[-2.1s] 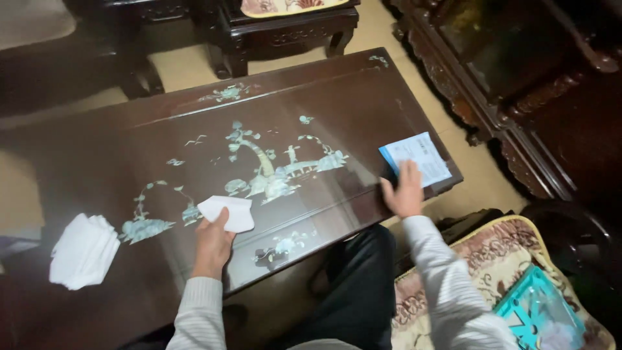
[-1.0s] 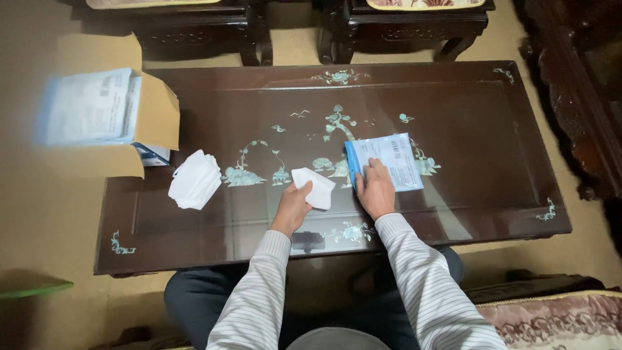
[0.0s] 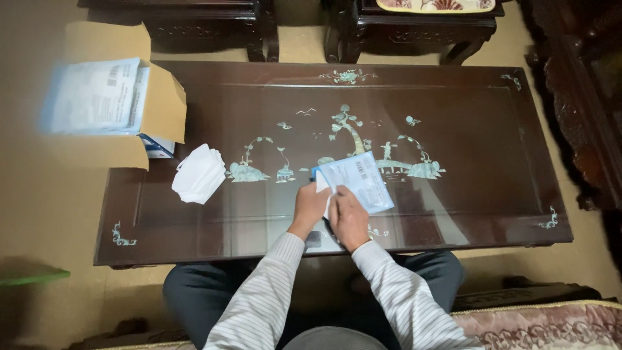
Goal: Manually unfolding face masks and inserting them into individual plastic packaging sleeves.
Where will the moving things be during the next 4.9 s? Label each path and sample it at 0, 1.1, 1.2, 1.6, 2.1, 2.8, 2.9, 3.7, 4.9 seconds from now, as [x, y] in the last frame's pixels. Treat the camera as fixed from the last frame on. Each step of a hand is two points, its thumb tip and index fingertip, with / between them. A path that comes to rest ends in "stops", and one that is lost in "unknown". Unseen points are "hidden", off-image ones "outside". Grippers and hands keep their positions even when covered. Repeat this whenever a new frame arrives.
blue and clear plastic packaging sleeve: [354, 185] [346, 180] [345, 180] [345, 183] [416, 176] stops
white folded face mask: hidden hidden hidden hidden hidden [200, 169] [201, 169] [314, 167] [319, 191]
left hand: [326, 189]/[325, 187] [340, 181]/[330, 182] [339, 181]/[331, 182] [329, 184]/[315, 183] [192, 176]/[174, 171] [196, 181]/[183, 182] [196, 177]/[188, 179] [313, 177]/[310, 178] [312, 187]/[313, 182]
right hand: [333, 200]/[335, 200] [341, 187]/[346, 167] [340, 187]/[345, 167] [332, 190]/[338, 171] [398, 177]/[409, 162] [401, 175]/[416, 161] [403, 175]/[420, 162] [322, 175]/[323, 180] [331, 178]/[326, 176]

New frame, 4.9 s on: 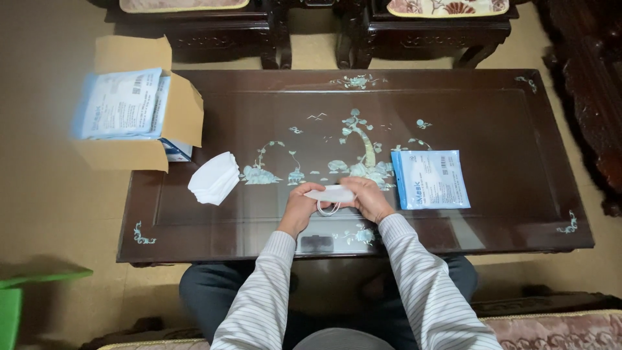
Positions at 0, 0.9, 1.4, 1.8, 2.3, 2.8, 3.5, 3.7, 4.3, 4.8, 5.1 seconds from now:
blue and clear plastic packaging sleeve: [430, 179] [430, 179] [420, 178] [373, 179] [350, 191] [351, 187] [356, 191] [356, 191] [355, 191] [416, 181] [427, 178]
left hand: [323, 190]/[324, 187] [324, 182]/[320, 180] [324, 184]/[320, 182] [342, 193]/[335, 193] [322, 181]/[323, 187] [352, 183]/[334, 183] [344, 191]/[339, 193] [341, 191]/[336, 196] [316, 186]/[308, 185] [314, 188]/[312, 186] [310, 186]/[307, 185]
right hand: [342, 183]/[337, 180] [397, 184]/[413, 174] [395, 186]/[399, 186] [361, 190]/[364, 188] [346, 196]/[351, 185] [352, 192]/[358, 172] [349, 195]/[352, 175] [348, 194]/[351, 175] [341, 194]/[349, 177] [406, 184]/[410, 171] [413, 180]/[419, 165]

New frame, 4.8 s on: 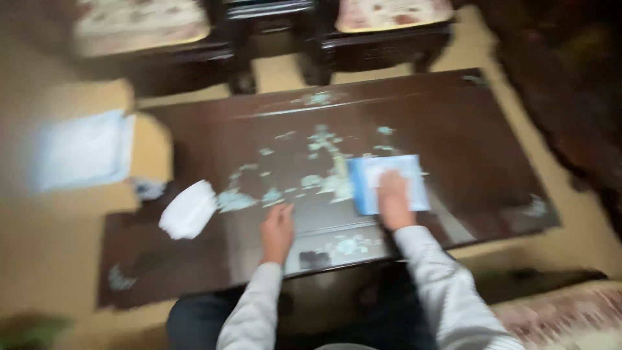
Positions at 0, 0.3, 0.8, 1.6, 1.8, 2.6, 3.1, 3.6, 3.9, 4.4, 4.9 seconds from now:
blue and clear plastic packaging sleeve: [389, 185] [398, 181] [396, 181] [396, 181] [396, 181] [396, 181] [396, 181] [396, 181] [396, 181] [391, 181] [337, 190]
white folded face mask: hidden hidden [191, 209] [190, 206] [192, 201] [289, 189] [291, 193] [291, 203] [293, 203] [296, 204] [310, 209]
left hand: [290, 207]/[288, 205] [286, 206]/[283, 204] [181, 218]/[168, 210] [180, 215]/[172, 216] [186, 209]/[184, 207] [294, 195]/[293, 196] [291, 203]/[293, 200] [286, 196]/[284, 197] [289, 197]/[287, 194] [292, 198]/[290, 197] [304, 205]/[302, 205]
right hand: [380, 189]/[382, 176] [385, 184]/[389, 170] [384, 185]/[387, 170] [382, 183]/[389, 168] [384, 184]/[405, 165] [299, 197]/[300, 198] [306, 199]/[304, 197] [312, 193]/[315, 188] [374, 181]/[380, 173] [367, 190]/[370, 189] [324, 204]/[327, 204]

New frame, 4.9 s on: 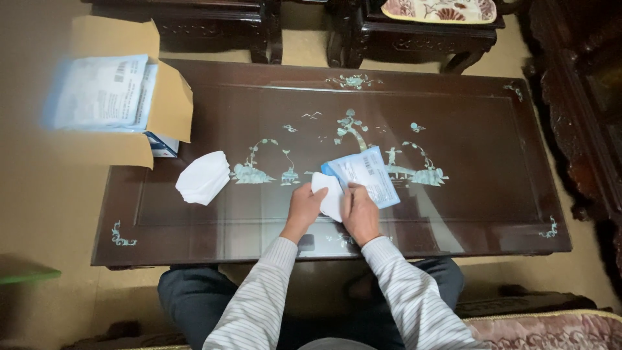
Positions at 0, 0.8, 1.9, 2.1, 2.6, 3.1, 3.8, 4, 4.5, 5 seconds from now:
blue and clear plastic packaging sleeve: [362, 181] [346, 188] hidden hidden hidden [340, 179] [418, 186] stops
white folded face mask: hidden hidden hidden hidden hidden hidden hidden [209, 177] [207, 177] [321, 180]
left hand: [325, 190]/[320, 190] [345, 180]/[326, 180] unknown
right hand: [347, 192]/[350, 193] [346, 190]/[353, 170] unknown

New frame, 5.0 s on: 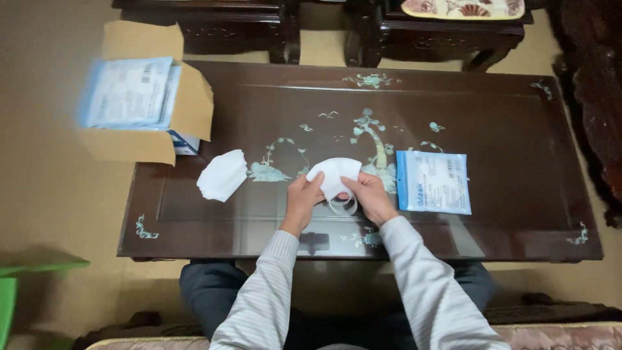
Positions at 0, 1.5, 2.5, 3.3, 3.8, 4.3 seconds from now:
blue and clear plastic packaging sleeve: [433, 182] [433, 182] [417, 178] [361, 190] stops
white folded face mask: [334, 175] [336, 184] [345, 188] [341, 191] hidden hidden
left hand: [327, 173]/[323, 175] [327, 171]/[330, 172] [344, 181]/[338, 181] [333, 179]/[334, 184] [356, 190]/[349, 193] [356, 184]/[350, 185]
right hand: [343, 177]/[342, 175] [349, 181]/[351, 177] [400, 185]/[402, 186] [361, 190]/[369, 170] [360, 192]/[366, 170] [358, 193]/[362, 172]

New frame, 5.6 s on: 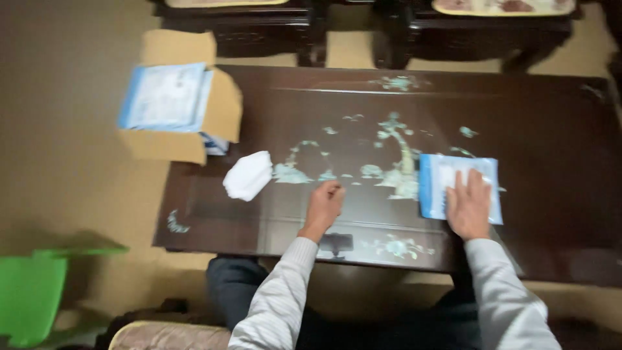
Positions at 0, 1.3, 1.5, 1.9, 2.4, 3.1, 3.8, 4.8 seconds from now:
blue and clear plastic packaging sleeve: [461, 189] [459, 189] [459, 189] [459, 189] [459, 189] [459, 189] [460, 189] [398, 195]
white folded face mask: hidden [322, 181] [357, 181] [360, 172] [360, 171] [355, 186] [359, 190] [368, 198]
left hand: [342, 190]/[339, 185] [306, 181]/[300, 180] [347, 175]/[346, 178] [358, 180]/[352, 182] [357, 185]/[356, 186] [349, 178]/[350, 177] [355, 184]/[352, 182] [365, 193]/[361, 190]
right hand: [449, 190]/[458, 171] [417, 180]/[419, 173] [364, 181]/[364, 181] [363, 183]/[364, 185] [364, 185]/[363, 187] [369, 184]/[374, 180] [426, 191]/[441, 184] [380, 206]/[385, 203]

